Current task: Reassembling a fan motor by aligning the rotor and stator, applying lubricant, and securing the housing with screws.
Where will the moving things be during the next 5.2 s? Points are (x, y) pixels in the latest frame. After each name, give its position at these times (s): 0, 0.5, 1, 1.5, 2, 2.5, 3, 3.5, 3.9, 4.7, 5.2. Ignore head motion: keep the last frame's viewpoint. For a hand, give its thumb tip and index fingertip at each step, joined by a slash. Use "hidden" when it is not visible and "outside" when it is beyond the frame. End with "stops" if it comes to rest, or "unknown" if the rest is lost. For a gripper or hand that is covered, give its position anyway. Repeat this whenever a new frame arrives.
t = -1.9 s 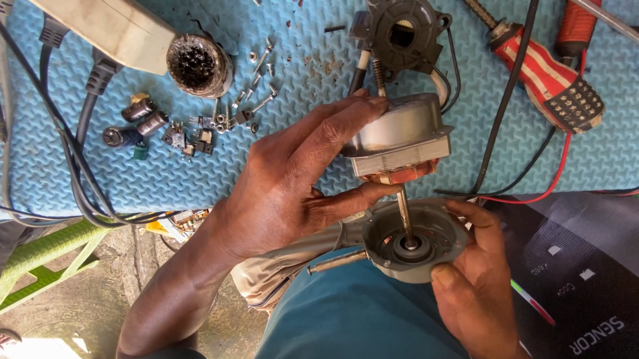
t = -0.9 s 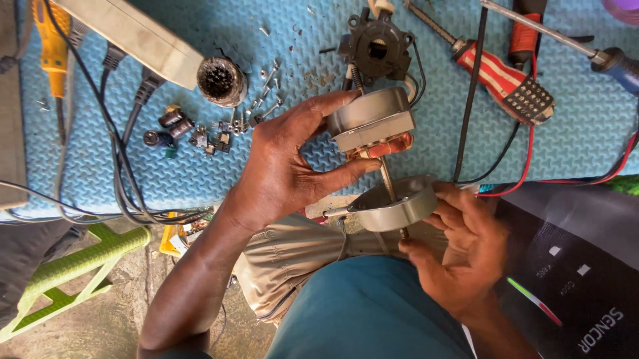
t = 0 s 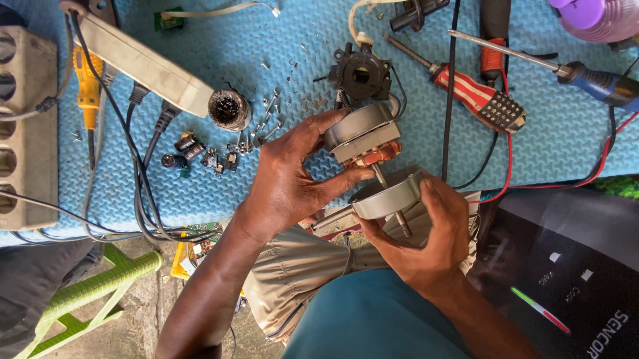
fan motor body with black gearbox: (363, 134) (364, 133) (367, 136) (365, 136) (361, 133) (360, 131) (362, 132) (360, 133) (327, 92) (297, 82) (307, 87)
round grey motor end cover: (388, 196) (387, 183) (383, 178) (380, 174) (376, 170) (374, 168) (373, 163) (372, 160) (323, 128) (268, 96) (290, 103)
stars-and-stripes screwdriver: (479, 97) (479, 97) (479, 97) (479, 97) (479, 97) (479, 97) (479, 97) (479, 97) (454, 98) (515, 75) (560, 55)
reversible metal screwdriver shaft: (407, 51) (407, 51) (407, 51) (407, 51) (407, 51) (407, 51) (407, 51) (407, 51) (408, 56) (428, 70) (470, 83)
left hand: (364, 178)/(342, 111) (359, 192)/(344, 111) (374, 214)/(346, 113) (372, 203)/(344, 115) (376, 193)/(341, 109) (367, 192)/(336, 111) (366, 184)/(339, 112) (365, 187)/(336, 114) (317, 157)/(292, 88) (260, 121)/(281, 90) (282, 128)/(288, 96)
right hand: (362, 211)/(428, 186) (363, 203)/(427, 175) (363, 200)/(427, 168) (376, 189)/(423, 161) (375, 193)/(417, 156) (400, 171)/(400, 121) (401, 160)/(396, 122) (397, 157)/(397, 116) (422, 122)/(459, 70) (551, 90)/(571, 93) (617, 67)/(619, 43)

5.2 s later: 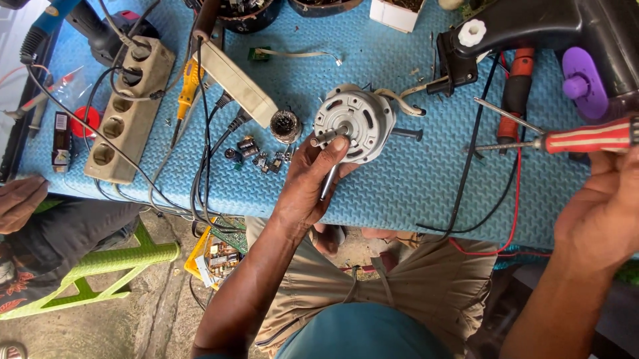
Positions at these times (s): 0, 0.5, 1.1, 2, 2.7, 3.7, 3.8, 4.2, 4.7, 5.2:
fan motor body with black gearbox: (365, 118) (369, 123) (378, 129) (385, 124) (384, 129) (387, 127) (391, 126) (382, 128) (387, 141) (396, 163)
round grey motor end cover: (349, 127) (362, 144) (372, 152) (380, 146) (380, 152) (384, 148) (387, 148) (384, 152) (394, 164) (403, 183)
stars-and-stripes screwdriver: (589, 139) (635, 130) (541, 88) (544, 129) (491, 160) (480, 241) (475, 191) (514, 141) (469, 174) (469, 174)
reversible metal screwdriver shaft: (501, 147) (539, 162) hidden hidden hidden hidden hidden hidden (544, 206) (544, 206)
left hand: (340, 142)/(347, 122) (354, 155)/(354, 131) (360, 167)/(356, 135) (368, 162)/(364, 131) (368, 171)/(365, 132) (372, 171)/(362, 129) (375, 172)/(363, 127) (372, 176)/(352, 127) (388, 191)/(354, 142) (391, 200)/(368, 150)
right hand: (631, 152)/(633, 133) outside/(638, 119) (532, 122)/(537, 98) (521, 178)/(568, 127) (486, 196)/(538, 148) (487, 261)/(508, 248) (478, 224)/(461, 221) (514, 161)/(544, 134) (454, 213)/(432, 203) (414, 227)/(396, 226)

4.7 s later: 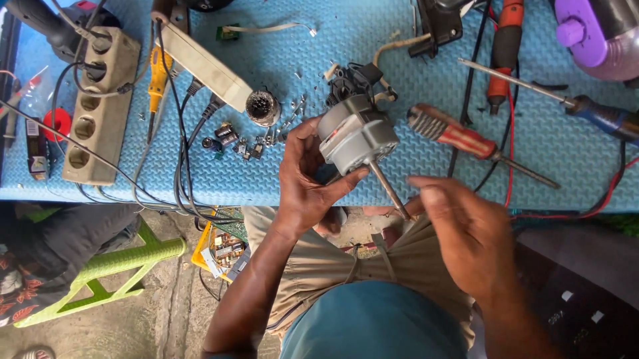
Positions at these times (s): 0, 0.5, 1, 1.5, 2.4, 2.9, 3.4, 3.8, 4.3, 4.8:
fan motor body with black gearbox: (351, 122) (363, 144) (362, 136) stops
round grey motor end cover: (363, 146) (373, 164) (370, 158) (368, 152) stops
stars-and-stripes screwdriver: (451, 134) (451, 134) (451, 134) (451, 134) hidden hidden (421, 335) (376, 336) (360, 293) (349, 289)
reversible metal screwdriver shaft: (529, 172) (529, 172) (529, 172) (529, 172) hidden hidden (384, 286) (346, 281) (340, 245) (302, 262)
left hand: (363, 174)/(323, 126) (367, 183)/(337, 132) (367, 176)/(334, 124) (366, 175)/(330, 121) (260, 173)/(251, 160) (266, 125)/(292, 112) (360, 287)/(378, 260) (333, 284)/(330, 235) (334, 266)/(347, 258) (290, 271)/(315, 277)
right hand: (430, 191)/(410, 183) (394, 208)/(377, 209) (393, 201)/(377, 205) (429, 186)/(425, 183) unknown

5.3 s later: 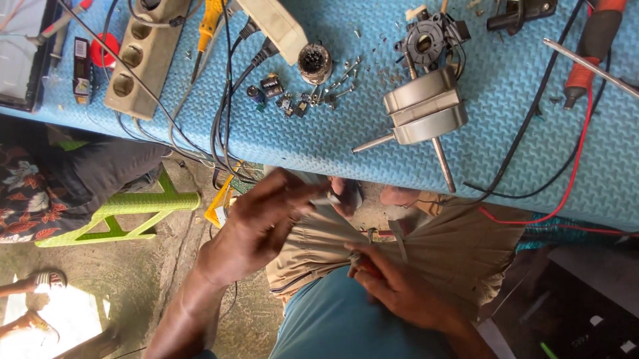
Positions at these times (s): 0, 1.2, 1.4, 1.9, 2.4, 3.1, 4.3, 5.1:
stars-and-stripes screwdriver: (367, 266) (395, 277) (393, 274) (400, 275) (426, 280) (433, 278) (451, 248) (430, 243)
reversible metal screwdriver shaft: (318, 200) (376, 255) (379, 259) (371, 245) (396, 251) (403, 243) (421, 197) (403, 192)
left hand: (300, 206)/(323, 186) (373, 238)/(354, 246) (373, 244)/(364, 246) (354, 212)/(391, 194) (352, 70)/(355, 69) (350, 64)/(364, 51) (407, 174)/(423, 165) (404, 173)/(421, 164)
right hand: (362, 278)/(346, 247) (376, 285)/(373, 257) (373, 277)/(372, 262) (380, 277)/(380, 260) (400, 281)/(407, 259) (407, 279)/(412, 251) (436, 246)/(439, 218) (414, 247)/(417, 212)

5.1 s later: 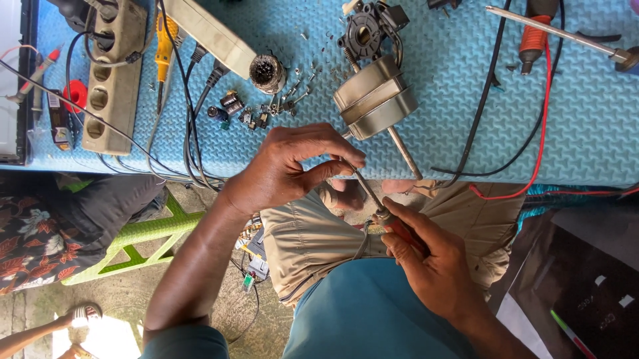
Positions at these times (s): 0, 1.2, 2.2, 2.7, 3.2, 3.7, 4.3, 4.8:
stars-and-stripes screwdriver: (402, 234) (404, 210) (412, 201) (409, 199) (413, 194) (415, 213) (424, 212) (425, 206)
reversible metal screwdriver shaft: (366, 187) (370, 161) (373, 152) (372, 153) (377, 153) stops
long silver housing screw: (348, 164) (351, 132) (352, 131) (348, 132) (351, 132) (357, 130) (356, 133) hidden
left hand: (352, 172)/(364, 161) (349, 150)/(334, 145) (344, 138)/(333, 121) (340, 140)/(335, 118) (344, 139)/(336, 119) (352, 137)/(340, 114) (348, 139)/(341, 120) (315, 133)/(310, 115)
right hand: (388, 241)/(387, 204) (388, 215)/(390, 177) (396, 199)/(408, 173) (394, 197)/(413, 181) (406, 187)/(417, 182) (408, 224)/(408, 196) (413, 216)/(426, 192) (412, 206)/(427, 186)

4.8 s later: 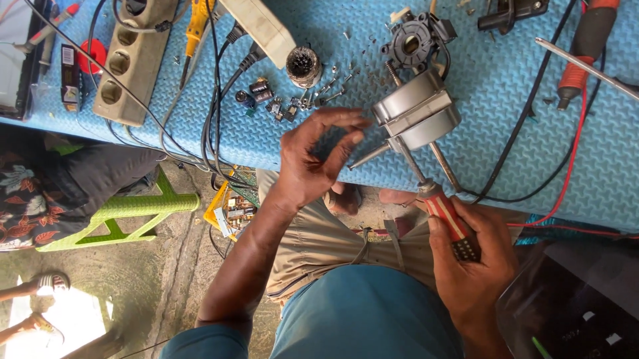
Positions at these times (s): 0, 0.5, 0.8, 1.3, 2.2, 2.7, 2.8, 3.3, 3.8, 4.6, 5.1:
left hand: (355, 133)/(354, 115) (321, 97)/(315, 97) (319, 91)/(313, 99) (321, 78)/(322, 79) (373, 118)/(375, 117) (372, 119)/(377, 115) (371, 120)/(378, 118) (373, 130)/(379, 126) (373, 126)/(381, 130) (373, 123)/(373, 120) (371, 121)/(371, 122)
right hand: (437, 220)/(455, 203) (437, 221)/(454, 205) (435, 221)/(453, 204) (441, 216)/(456, 202) (434, 218)/(450, 201) (435, 218)/(452, 201) (435, 218)/(452, 201) (436, 222)/(458, 206) (447, 229)/(461, 210) (434, 221)/(458, 219) (434, 225)/(456, 219)

